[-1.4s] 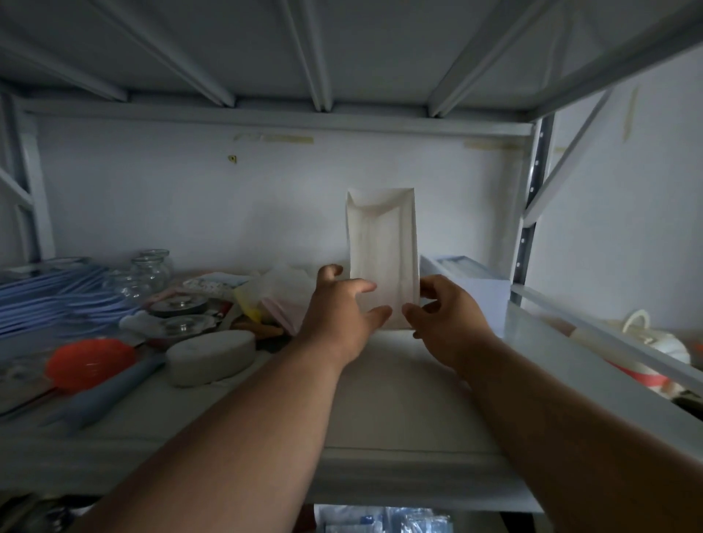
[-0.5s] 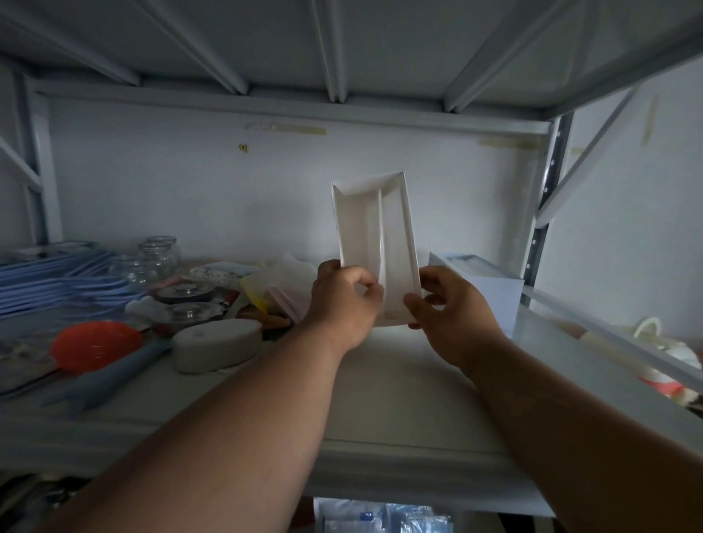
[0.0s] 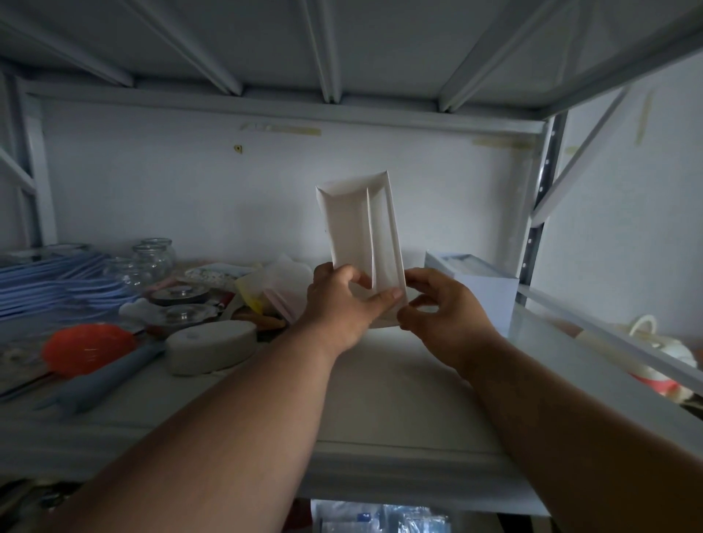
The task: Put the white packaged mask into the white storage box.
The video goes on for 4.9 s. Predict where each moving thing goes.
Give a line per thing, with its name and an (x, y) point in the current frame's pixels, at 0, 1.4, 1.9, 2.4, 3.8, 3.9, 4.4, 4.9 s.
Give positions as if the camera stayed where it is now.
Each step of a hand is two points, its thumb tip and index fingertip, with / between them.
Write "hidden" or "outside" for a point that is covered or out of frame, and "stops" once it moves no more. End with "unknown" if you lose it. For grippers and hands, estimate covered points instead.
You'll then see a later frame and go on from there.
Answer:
white cardboard box: (364, 247) (362, 245) (350, 246) (345, 247) (384, 295) stops
white packaged mask: (362, 246) (356, 244) (350, 244) (347, 244) (411, 210) (428, 204) (444, 201) (409, 260)
left hand: (402, 286)/(372, 285) (370, 282)/(365, 290) (397, 282)/(368, 286) (390, 282)/(372, 289) (394, 264)/(391, 268) (392, 263)/(394, 265) (383, 257)/(383, 270) (372, 287)/(361, 313)
right hand: (399, 311)/(397, 275) (406, 300)/(399, 273) (395, 299)/(393, 272) (391, 302)/(390, 272) (408, 265)/(405, 261) (411, 262)/(415, 253) (420, 255)/(424, 246) (422, 289)/(430, 290)

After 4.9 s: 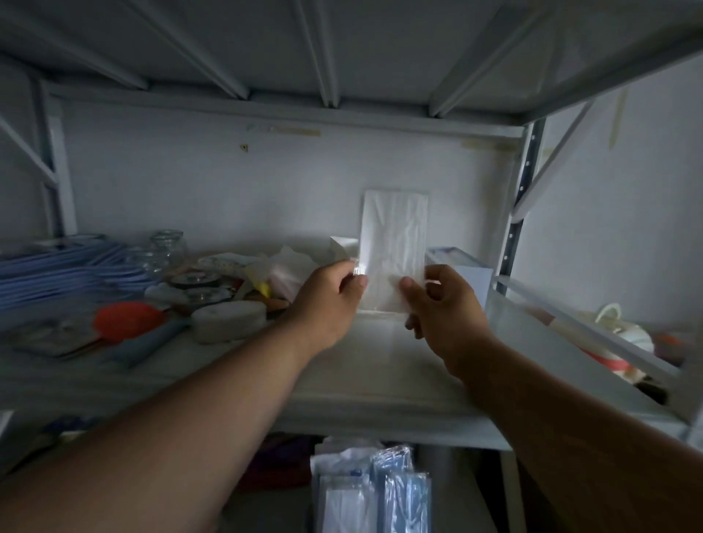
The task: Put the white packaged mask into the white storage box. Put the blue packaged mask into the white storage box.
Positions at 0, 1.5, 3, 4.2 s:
light blue cardboard box: (464, 273) (464, 273) (464, 273) (450, 267)
white packaged mask: (392, 252) (347, 507) outside hidden
left hand: (363, 275)/(353, 296) (321, 507)/(318, 512) (368, 479)/(373, 460) (439, 271)/(425, 263)
right hand: (404, 276)/(412, 278) (372, 499)/(380, 509) (400, 492)/(400, 479) (458, 268)/(464, 283)

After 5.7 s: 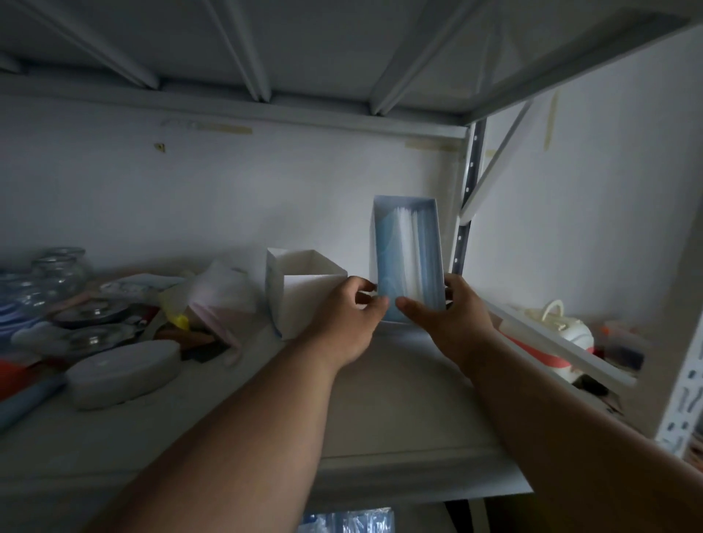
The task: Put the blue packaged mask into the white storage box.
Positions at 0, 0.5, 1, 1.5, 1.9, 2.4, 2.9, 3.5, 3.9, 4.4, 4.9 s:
light blue cardboard box: (408, 259) (391, 259) (381, 260) (383, 261) (388, 259) (404, 262) (387, 317) stops
blue packaged mask: (388, 258) (388, 258) (349, 245) (350, 240) (361, 239) (372, 239) (408, 228) (389, 349) outside outside outside
left hand: (388, 290)/(380, 286) (375, 290)/(370, 267) (371, 282)/(359, 262) (368, 283)/(358, 289) (374, 279)/(368, 283) (379, 262)/(378, 265) (369, 258)/(371, 258) (348, 371)/(343, 381) outside outside (354, 528)/outside
right hand: (397, 297)/(430, 276) (394, 304)/(417, 273) (388, 303)/(411, 266) (396, 301)/(410, 278) (391, 300)/(418, 258) (403, 278)/(431, 250) (411, 269)/(418, 253) (405, 354)/(409, 362) outside outside outside

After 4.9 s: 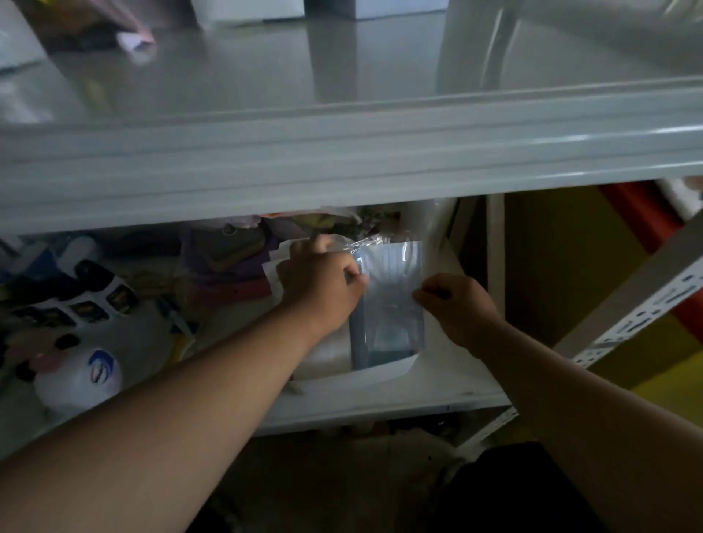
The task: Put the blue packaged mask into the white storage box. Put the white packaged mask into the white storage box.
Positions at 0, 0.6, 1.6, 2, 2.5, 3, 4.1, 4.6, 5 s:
light blue cardboard box: (390, 8) (390, 8) (390, 8) (390, 8) outside outside outside outside outside
left hand: (363, 275)/(354, 281) (366, 291)/(361, 282) (395, 288)/(411, 272) outside outside outside outside outside outside
right hand: (415, 293)/(415, 297) (403, 300)/(405, 295) (442, 289)/(427, 287) outside outside outside outside outside outside

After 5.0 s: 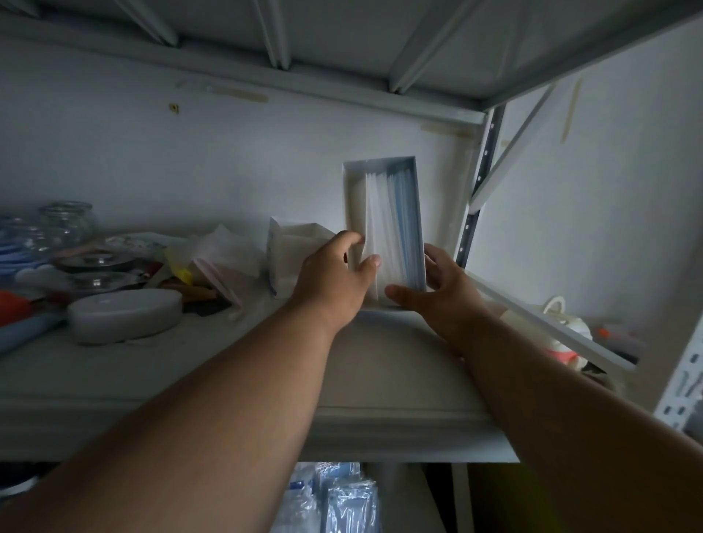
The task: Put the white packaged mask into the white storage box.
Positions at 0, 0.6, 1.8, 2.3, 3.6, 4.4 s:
stack of white packaged masks: (378, 231) (369, 235) (359, 229) stops
left hand: (378, 252)/(361, 231) (354, 253)/(352, 236) (384, 264)/(342, 228) (358, 260)/(347, 229) (357, 266)/(343, 233) (358, 266)/(344, 232)

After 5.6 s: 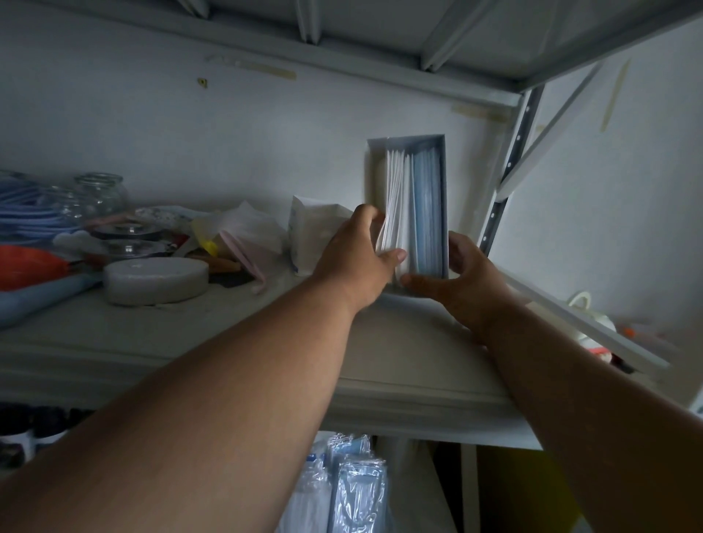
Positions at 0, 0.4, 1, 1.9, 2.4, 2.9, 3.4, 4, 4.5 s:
light blue cardboard box: (408, 213) (408, 214) (397, 212) (396, 196) (409, 195) (416, 195) (461, 246) stops
stack of white packaged masks: (395, 211) (400, 212) (387, 208) (389, 205) (387, 209) (387, 209) (456, 175) (425, 167) (388, 307)
left hand: (403, 246)/(381, 210) (405, 246)/(384, 211) (409, 249)/(369, 212) (409, 237)/(374, 213) (389, 239)/(373, 214) (374, 240)/(373, 237) (405, 208)/(405, 201) (395, 211)/(385, 218) (360, 333)/(366, 317)
right hand: (398, 277)/(427, 231) (397, 278)/(426, 231) (402, 267)/(429, 224) (417, 264)/(420, 234) (415, 255)/(433, 229) (430, 250)/(443, 232) (446, 221)/(467, 214) (436, 226)/(448, 212) (398, 331)/(410, 321)

